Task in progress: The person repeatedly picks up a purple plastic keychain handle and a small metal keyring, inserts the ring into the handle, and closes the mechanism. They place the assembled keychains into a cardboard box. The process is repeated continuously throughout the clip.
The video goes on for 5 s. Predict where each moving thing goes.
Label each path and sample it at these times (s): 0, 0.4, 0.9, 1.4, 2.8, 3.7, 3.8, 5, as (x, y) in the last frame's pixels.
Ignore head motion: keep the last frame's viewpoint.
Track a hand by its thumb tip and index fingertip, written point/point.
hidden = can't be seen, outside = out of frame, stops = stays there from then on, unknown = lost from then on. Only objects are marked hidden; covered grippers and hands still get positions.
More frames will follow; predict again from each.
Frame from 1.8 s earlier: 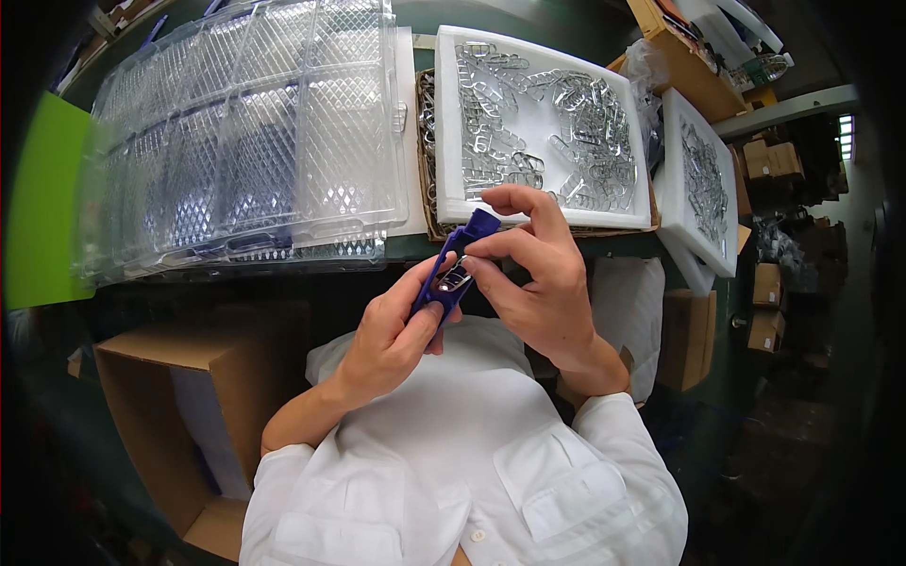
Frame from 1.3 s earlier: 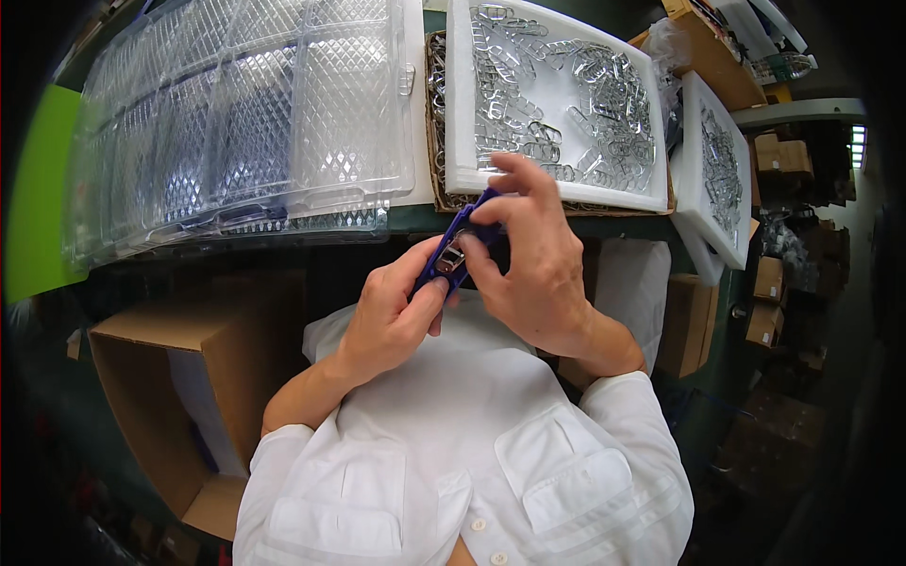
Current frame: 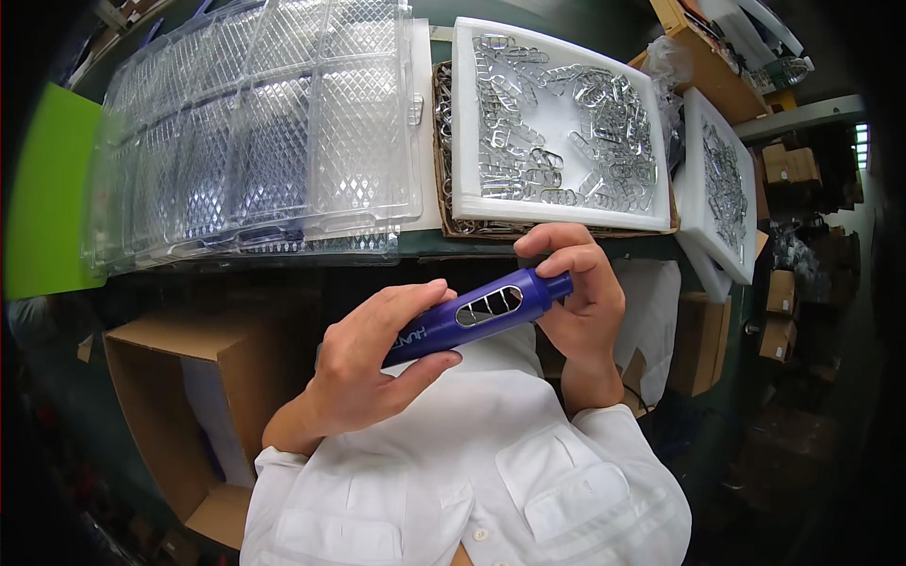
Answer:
purple plastic handle shell: (467, 317) (472, 315) (476, 308) outside hidden outside outside hidden
purple plastic handle shell: hidden hidden hidden hidden hidden (231, 414) (227, 413) (430, 285)
oval chrome insert: (488, 306) (499, 308) (518, 302) hidden hidden hidden hidden hidden
oval chrome insert: hidden hidden hidden hidden hidden (602, 175) (604, 176) (429, 286)
left hand: (449, 355)/(445, 282) (460, 355)/(457, 310) (474, 334)/(500, 311) outside (219, 448)/(212, 446) (237, 408)/(217, 416) (231, 405)/(214, 412) (415, 319)/(424, 273)
right hand: (521, 292)/(539, 267) (523, 285)/(550, 263) (542, 267)/(569, 241) (566, 225)/(582, 205) (607, 152)/(607, 122) (611, 180)/(608, 166) (614, 183)/(612, 169) (453, 267)/(461, 264)

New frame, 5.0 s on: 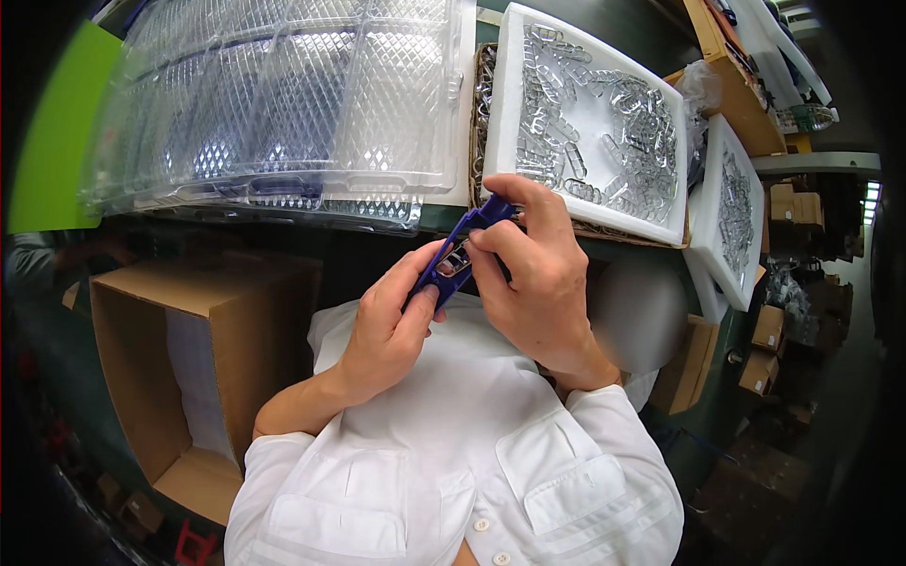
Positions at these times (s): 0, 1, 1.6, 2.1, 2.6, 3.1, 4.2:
purple plastic handle shell: (453, 259) (456, 264) (464, 263) (454, 252) (481, 276) (516, 300) (541, 292)
oval chrome insert: (454, 260) (456, 263) (462, 265) (455, 251) (495, 269) (534, 295) (558, 290)
left hand: (431, 294)/(446, 247) (454, 272)/(462, 274) (451, 273)/(466, 262) (445, 264)/(456, 256) (442, 302)/(462, 265) (472, 328)/(492, 274) (494, 333)/(526, 300)
right hand: (481, 244)/(491, 242) (468, 258)/(486, 228) (475, 257)/(491, 224) (466, 249)/(479, 221) (521, 265)/(529, 222) (572, 273)/(590, 257) (574, 253)/(601, 235)

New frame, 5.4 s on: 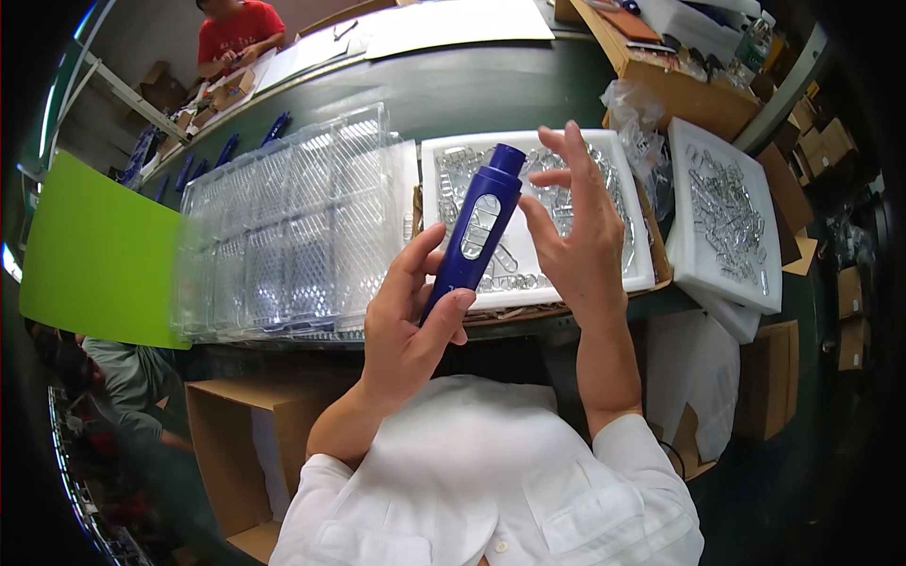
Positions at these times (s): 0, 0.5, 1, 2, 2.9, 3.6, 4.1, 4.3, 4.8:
purple plastic handle shell: (473, 241) (433, 201) (530, 290) (437, 328) (447, 339) (501, 342) (410, 338) (411, 351) (397, 342)
oval chrome insert: (480, 226) (438, 189) (531, 288) hidden hidden (500, 345) (738, 262) hidden hidden
left hand: (463, 298)/(435, 230) (437, 260)/(400, 198) (520, 327)/(518, 288) (433, 356)/(452, 338) (446, 349)/(460, 345) (487, 355)/(487, 341) (395, 334)/(426, 335) (388, 336)/(434, 343) (372, 344)/(417, 322)
right hand: (528, 204)/(567, 127) (545, 255)/(563, 210) (543, 268)/(531, 231) (425, 342)/(428, 307) (436, 351)/(429, 321) (514, 363)/(515, 311) (726, 258)/(739, 237) (682, 225)/(687, 201) (571, 252)/(574, 241)

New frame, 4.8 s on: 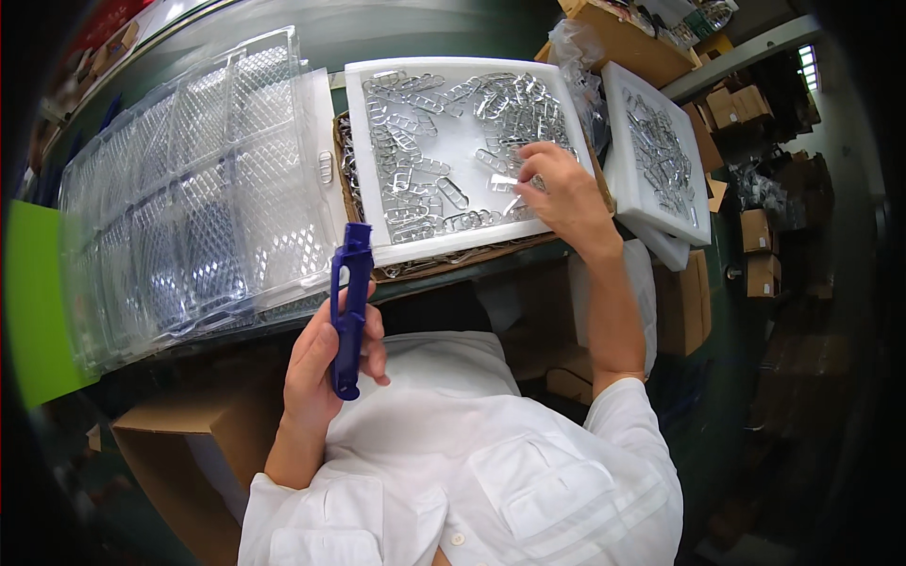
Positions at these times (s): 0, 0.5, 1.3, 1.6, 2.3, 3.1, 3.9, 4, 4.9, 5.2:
purple plastic handle shell: (350, 311) (400, 291) (419, 316) (416, 302) (418, 282) (450, 315) (486, 203) (506, 215) (354, 307) (349, 293)
oval chrome insert: (505, 183) (487, 241) (414, 310) (413, 301) (417, 291) (472, 306) (508, 177) (527, 200) (356, 294) (345, 287)
left hand: (323, 323)/(363, 280) (373, 299)/(405, 268) (393, 344)/(420, 295) (396, 335)/(416, 290) (415, 300)/(421, 301) (435, 358)/(430, 305) (474, 255)/(500, 197) (490, 265)/(519, 207) (377, 360)/(332, 342) (352, 344)/(319, 326)
right hand: (524, 184)/(527, 173) (508, 233)/(504, 210) (435, 289)/(441, 282) (432, 275)/(445, 243) (425, 278)/(438, 245) (482, 280)/(509, 253) (530, 266)/(549, 195) (552, 270)/(549, 192) (377, 276)/(333, 236) (365, 276)/(330, 226)

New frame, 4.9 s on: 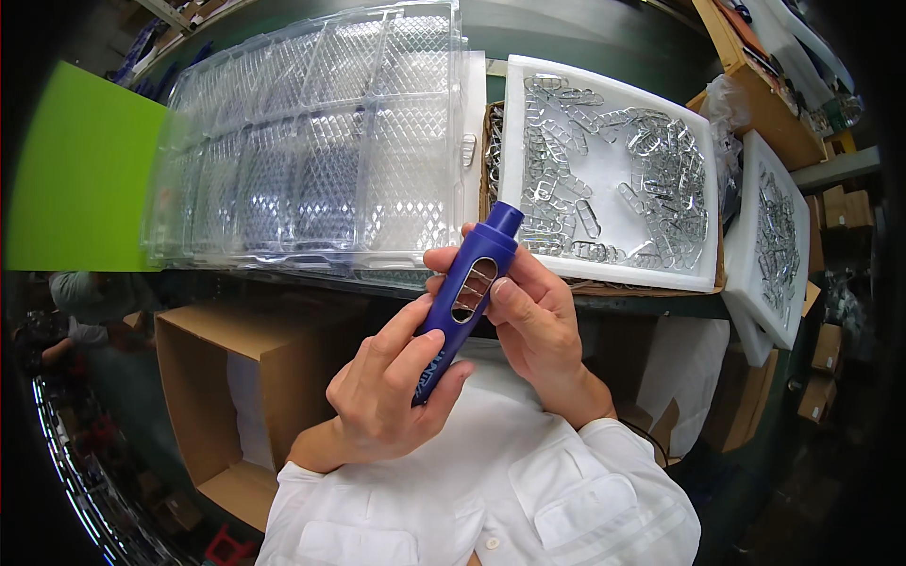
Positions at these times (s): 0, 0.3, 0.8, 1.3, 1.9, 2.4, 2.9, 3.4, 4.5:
purple plastic handle shell: (463, 300) (462, 284) outside (491, 20) hidden hidden hidden hidden hidden
purple plastic handle shell: hidden hidden hidden hidden (306, 451) (302, 450) (259, 384) (248, 404) (505, 338)
oval chrome insert: hidden hidden hidden (626, 196) (635, 112) (682, 162) (676, 195) (630, 219) (524, 330)
left hand: (466, 359)/(434, 329) (446, 334)/(425, 308) outside (128, 294)/(133, 267) (303, 454)/(296, 450) (310, 456)/(298, 446) (261, 401)/(254, 390) (239, 384)/(232, 379) (481, 361)/(519, 322)
right hand: (505, 281)/(467, 224) (492, 276)/(467, 213) (600, 281)/(607, 222) (638, 215)/(641, 200) (635, 113)/(630, 98) (685, 168)/(684, 150) (688, 201)/(688, 183) (643, 226)/(649, 219) (544, 320)/(549, 311)

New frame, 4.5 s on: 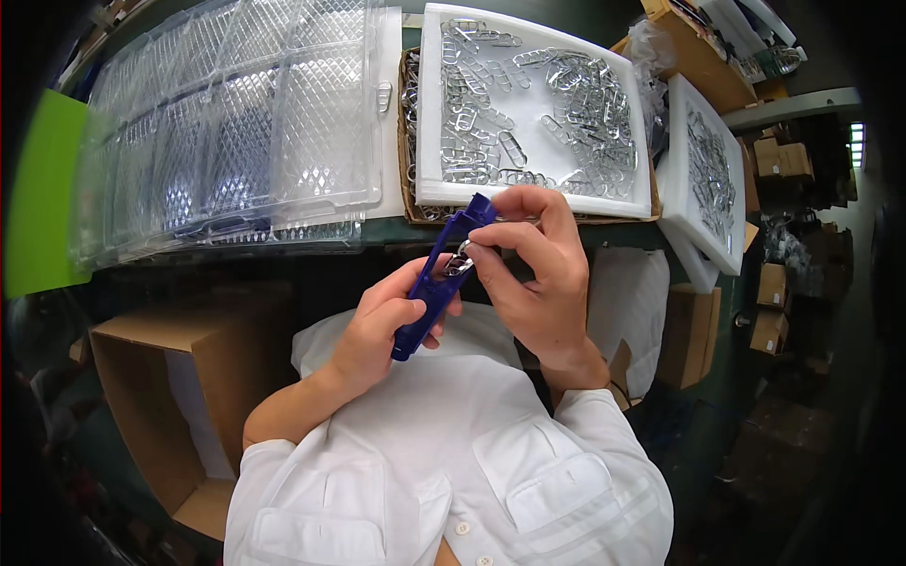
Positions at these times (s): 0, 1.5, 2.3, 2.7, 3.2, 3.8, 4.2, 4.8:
purple plastic handle shell: (440, 280) (455, 265) (478, 249) outside outside outside stops
purple plastic handle shell: hidden hidden hidden hidden hidden hidden (282, 452) (237, 401)
oval chrome insert: (459, 260) (457, 264) (499, 237) hidden hidden hidden hidden hidden
left hand: (418, 304)/(452, 261) (437, 289)/(452, 258) (453, 285)/(479, 214) outside (67, 309)/(67, 279) (297, 445)/(281, 439) (282, 455)/(271, 444) (211, 406)/(196, 397)
right hand: (479, 249)/(484, 236) (466, 246)/(483, 216) (541, 243)/(567, 214) (572, 241)/(585, 226) (568, 136)/(566, 124) (594, 115)/(586, 97) (600, 114)/(597, 96) (615, 136)/(617, 122)

